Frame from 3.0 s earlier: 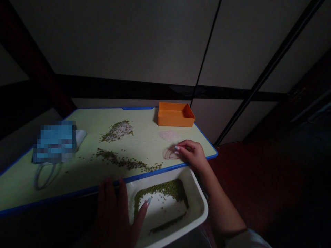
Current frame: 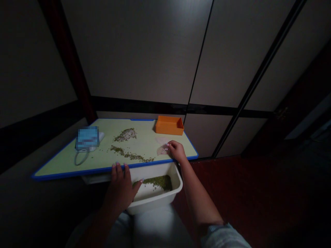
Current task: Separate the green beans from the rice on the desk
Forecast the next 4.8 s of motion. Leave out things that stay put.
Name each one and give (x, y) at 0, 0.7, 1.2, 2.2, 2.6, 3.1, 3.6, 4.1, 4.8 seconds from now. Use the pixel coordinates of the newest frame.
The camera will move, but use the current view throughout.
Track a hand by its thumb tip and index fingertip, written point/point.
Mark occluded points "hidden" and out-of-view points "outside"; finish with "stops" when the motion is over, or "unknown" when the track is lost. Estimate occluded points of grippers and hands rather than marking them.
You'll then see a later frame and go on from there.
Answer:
right hand: (168, 145)/(167, 146) (168, 145)/(167, 147) (167, 147)/(167, 150) (165, 150)/(166, 153) (165, 150)/(166, 153) (167, 149)/(167, 151) (167, 149)/(167, 153) (163, 147)/(164, 148) (162, 147)/(161, 148)

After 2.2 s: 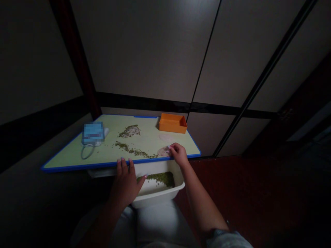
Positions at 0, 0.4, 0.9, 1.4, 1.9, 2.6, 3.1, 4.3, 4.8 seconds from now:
pink transparent protractor: (164, 152) (164, 151) (165, 151) (166, 152) (162, 149) (161, 149) (167, 150) (173, 139) (172, 140)
left hand: (145, 175)/(130, 161) (144, 175)/(130, 161) (144, 175)/(130, 161) (145, 175)/(130, 161) (145, 175)/(130, 161) (144, 176)/(130, 161) (144, 175)/(130, 161) (142, 175)/(129, 162) (142, 177)/(145, 160)
right hand: (169, 147)/(169, 150) (169, 148)/(169, 150) (171, 146)/(171, 149) (171, 147)/(171, 150) (167, 145)/(167, 146) (165, 144)/(165, 145) (170, 145)/(170, 147) (179, 136)/(178, 138) (178, 138)/(178, 140)

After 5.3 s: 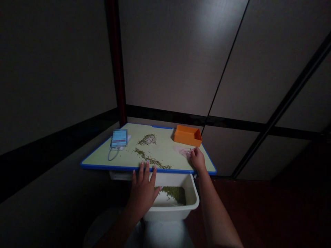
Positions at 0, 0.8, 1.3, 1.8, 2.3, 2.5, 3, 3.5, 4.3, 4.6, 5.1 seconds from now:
left hand: (158, 185)/(156, 168) (179, 194)/(186, 174) (138, 165)/(157, 173) (140, 165)/(142, 184) (141, 168)/(158, 162) (140, 168)/(157, 162) (146, 167)/(155, 168) (147, 169)/(151, 166) (149, 186)/(143, 166) (153, 184)/(148, 167) (148, 182)/(141, 166)

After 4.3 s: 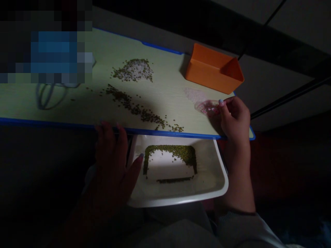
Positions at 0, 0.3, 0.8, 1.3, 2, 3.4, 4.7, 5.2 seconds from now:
pink transparent protractor: (208, 107) (207, 107) (202, 112) (205, 116) stops
left hand: (142, 159)/(122, 127) (147, 156)/(136, 127) (138, 154)/(118, 126) (140, 159)/(116, 130) stops
right hand: (220, 101)/(222, 108) (220, 102)/(221, 109) (210, 106)/(214, 107) (167, 172)/(165, 164) (160, 158)/(162, 156) (160, 157)/(161, 158) (159, 158)/(157, 160) (159, 154)/(157, 157)

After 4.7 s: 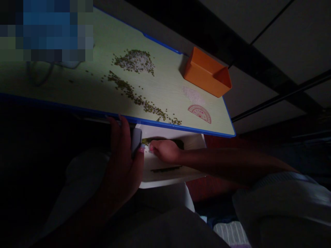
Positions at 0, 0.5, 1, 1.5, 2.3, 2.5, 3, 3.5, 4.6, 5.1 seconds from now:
right hand: (153, 150)/(151, 152) (154, 146)/(152, 148) (180, 120)/(178, 121) (194, 101)/(194, 102) (167, 158)/(166, 158) (161, 162)/(161, 163) (158, 160)/(158, 161) (160, 159)/(159, 161) (168, 158)/(167, 160) (168, 155)/(168, 158)

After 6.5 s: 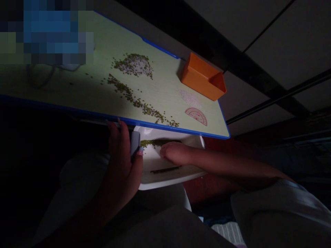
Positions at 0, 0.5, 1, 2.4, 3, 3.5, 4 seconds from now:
right hand: (166, 158)/(166, 160) (165, 159)/(167, 160) (165, 158)/(164, 160) (166, 157)/(166, 159) (166, 157)/(166, 159) (165, 155)/(167, 157) (201, 101)/(198, 102)

